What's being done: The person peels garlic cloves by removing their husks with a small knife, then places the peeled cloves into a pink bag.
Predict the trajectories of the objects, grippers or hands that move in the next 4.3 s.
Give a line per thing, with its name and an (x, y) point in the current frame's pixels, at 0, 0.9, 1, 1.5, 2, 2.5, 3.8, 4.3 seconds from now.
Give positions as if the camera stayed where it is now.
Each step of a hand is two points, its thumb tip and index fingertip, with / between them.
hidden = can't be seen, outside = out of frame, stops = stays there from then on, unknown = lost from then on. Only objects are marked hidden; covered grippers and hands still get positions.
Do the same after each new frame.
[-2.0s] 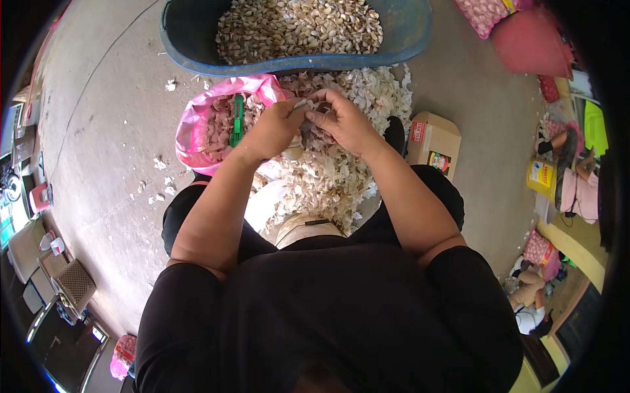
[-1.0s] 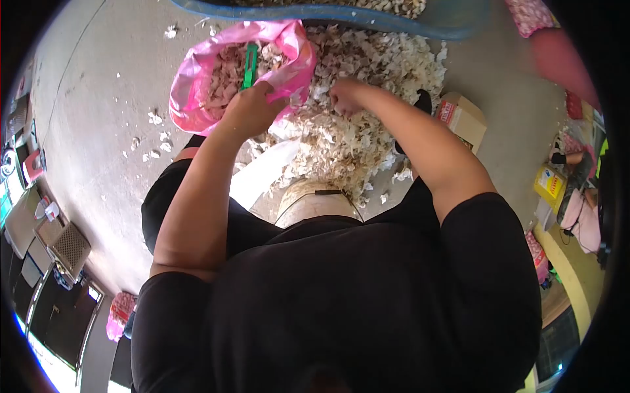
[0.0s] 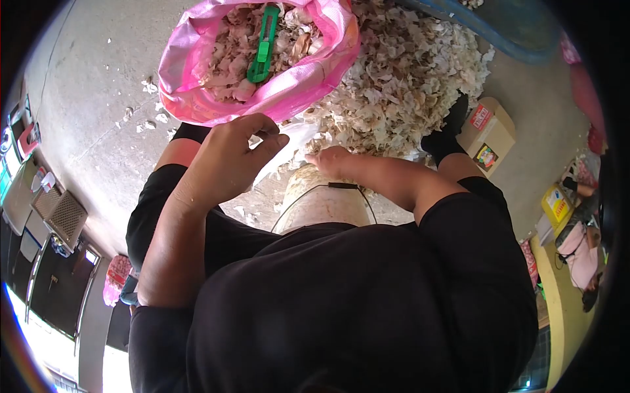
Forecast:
garlic bulb piece: hidden hidden hidden (327, 136) (332, 141) (341, 149) (472, 126) (440, 130)
handful of garlic cloves: (256, 170) (268, 152) (269, 150) hidden hidden hidden (415, 171) hidden
clump of garlic husks: hidden hidden hidden hidden (389, 63) (406, 63) hidden hidden
left hand: (280, 139)/(275, 132) (295, 114)/(279, 79) (300, 112)/(281, 82) (318, 157)/(310, 124) (333, 159)/(331, 150) (354, 164)/(350, 148) (481, 144)/(468, 121) (459, 177)/(465, 125)
right hand: (322, 164)/(309, 157) (322, 136)/(321, 131) (321, 134)/(322, 131) (335, 144)/(324, 141) (381, 68)/(380, 63) (404, 66)/(399, 48) (496, 142)/(499, 119) (455, 80)/(432, 95)

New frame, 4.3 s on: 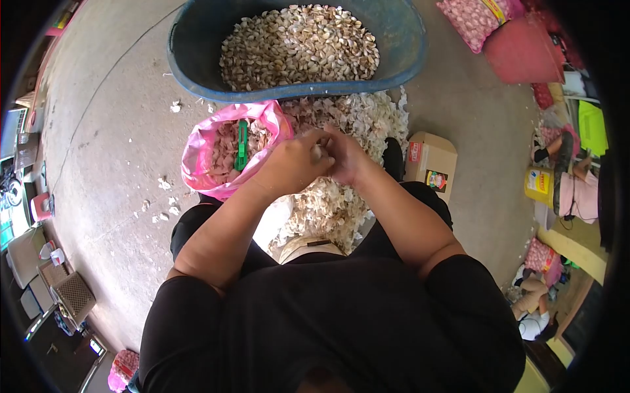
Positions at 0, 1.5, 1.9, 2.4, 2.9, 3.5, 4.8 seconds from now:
garlic bulb piece: (321, 149) (326, 124) (320, 110) (323, 126) (323, 125) (313, 132) (324, 121)
handful of garlic cloves: hidden hidden hidden (315, 151) (312, 156) (302, 153) (309, 139)
left hand: (328, 159)/(323, 138) (328, 117)/(331, 120) (314, 120)/(314, 119) (322, 122)/(325, 125) (317, 120)/(318, 128) (311, 117)/(320, 123) (302, 104)/(311, 116)
right hand: (328, 125)/(317, 138) (330, 114)/(331, 125) (321, 120)/(324, 112) (324, 136)/(336, 136) (319, 134)/(326, 139) (332, 121)/(338, 134) (327, 113)/(324, 118)

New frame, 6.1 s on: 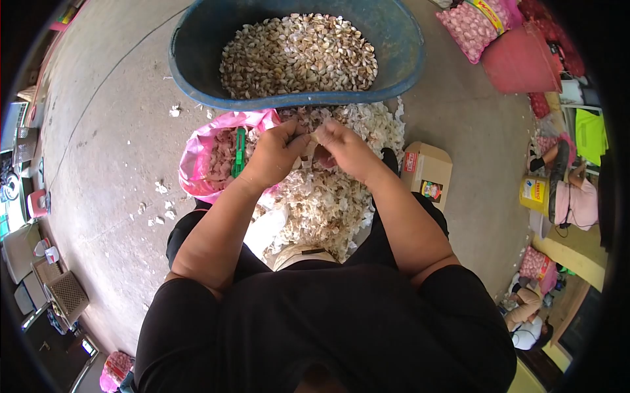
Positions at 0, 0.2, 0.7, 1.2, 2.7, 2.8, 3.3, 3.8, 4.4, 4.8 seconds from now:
garlic bulb piece: (312, 140) (315, 137) (321, 141) hidden (312, 132) (316, 137) (308, 142) (288, 123) (314, 126) (317, 134)
left hand: (307, 140)/(305, 141) (308, 140)/(304, 140) (316, 155)/(313, 150) (309, 157)/(308, 152) (300, 132)/(306, 137) (305, 137)/(307, 142) (294, 126)/(304, 131) (281, 123)/(284, 110) (307, 125)/(303, 119) (310, 129)/(308, 123)
right hand: (318, 125)/(314, 146) (322, 128)/(319, 142) (317, 132)/(318, 147) (325, 135)/(332, 136) (331, 124)/(331, 129) (334, 116)/(321, 127) (315, 121)/(296, 126) (287, 135)/(291, 121) (311, 127)/(308, 118) (321, 121)/(317, 127)

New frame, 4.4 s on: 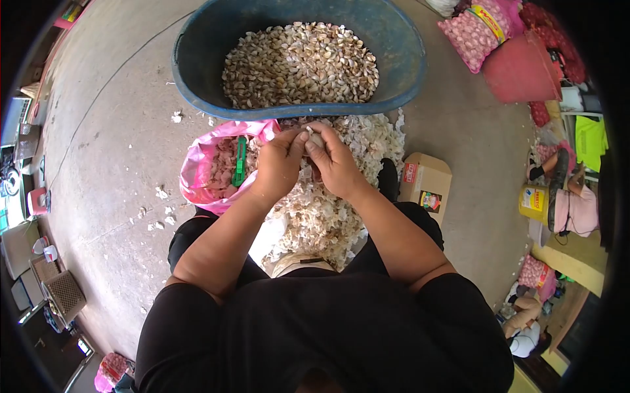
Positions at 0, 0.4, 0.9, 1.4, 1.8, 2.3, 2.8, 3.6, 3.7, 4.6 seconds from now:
garlic bulb piece: (314, 140) (317, 148) (336, 146) (318, 158) (337, 162) (363, 160) (324, 172) (314, 168) (313, 167) (303, 170)
left hand: (307, 138)/(303, 132) (310, 142)/(309, 136) (303, 134)/(312, 133) (313, 153)/(320, 148) (332, 172)/(334, 162) (351, 116)/(354, 88) (320, 171)/(323, 164) (308, 153)/(307, 147) (307, 153)/(309, 152) (309, 156)/(308, 165)
right hand: (311, 141)/(309, 132) (321, 135)/(318, 140) (340, 120)/(331, 130) (311, 160)/(314, 154) (339, 165)/(340, 165) (372, 158)/(357, 149) (325, 174)/(327, 172) (303, 174)/(313, 162) (301, 178)/(315, 167) (298, 184)/(306, 163)

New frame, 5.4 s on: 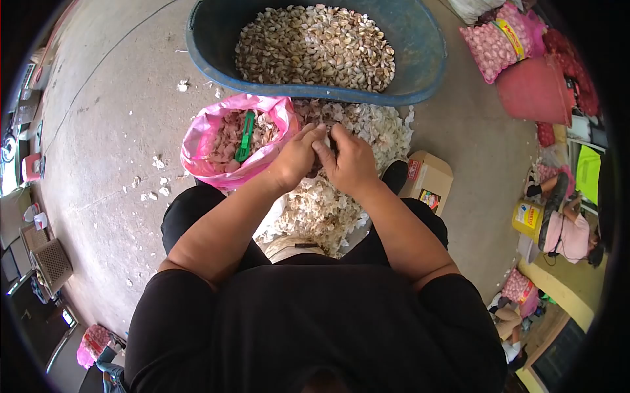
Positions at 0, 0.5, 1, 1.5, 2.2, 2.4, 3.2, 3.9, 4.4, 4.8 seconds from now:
garlic bulb piece: (326, 140) (327, 135) (329, 134) (317, 133) (323, 127) (329, 126) (334, 134) (325, 123) (325, 128) (328, 133)
left hand: (317, 124)/(329, 142) (319, 125)/(325, 124) (324, 126)/(333, 117) (312, 113)/(324, 137) (322, 117)/(333, 120) (319, 113)/(327, 118) (331, 130)/(331, 136) (325, 126)/(328, 115) (326, 141)/(326, 118) (331, 145)/(329, 123)
right hand: (314, 145)/(332, 143) (326, 133)/(333, 140) (327, 137)/(333, 143) (332, 129)/(333, 132) (332, 134)/(334, 138) (345, 126)/(342, 134) (328, 145)/(332, 134) (336, 126)/(337, 126) (338, 131)/(340, 125) (344, 133)/(344, 129)

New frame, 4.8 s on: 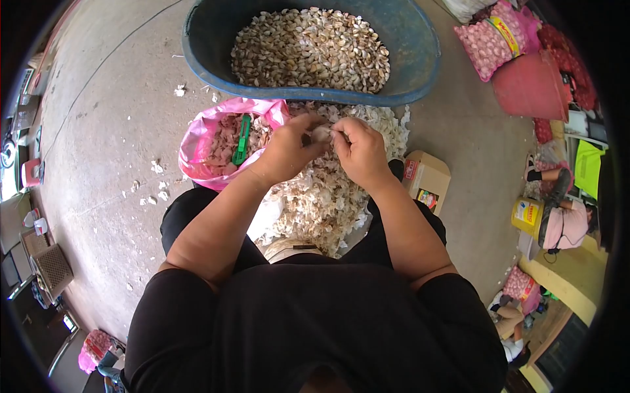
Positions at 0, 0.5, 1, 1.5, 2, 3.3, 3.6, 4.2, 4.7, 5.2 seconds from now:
garlic bulb piece: (321, 134) (324, 133) (320, 124) (319, 125) (323, 136) (309, 136) (305, 138) (323, 126) (326, 125) (332, 130)
left hand: (324, 146)/(322, 124) (323, 140)/(329, 128) (324, 131)/(323, 119) (318, 128)/(322, 118) (328, 141)/(324, 129) (319, 138)/(320, 137) (309, 128)/(316, 126) (319, 123)/(317, 128) (322, 129)/(324, 136) (317, 124)/(323, 135)
right hand: (337, 133)/(337, 129) (348, 122)/(352, 124) (333, 133)/(333, 135) (326, 137)/(329, 125) (325, 145)/(333, 132) (328, 139)/(324, 133) (336, 146)/(331, 145) (316, 132)/(326, 121) (323, 130)/(329, 124) (342, 123)/(333, 127)

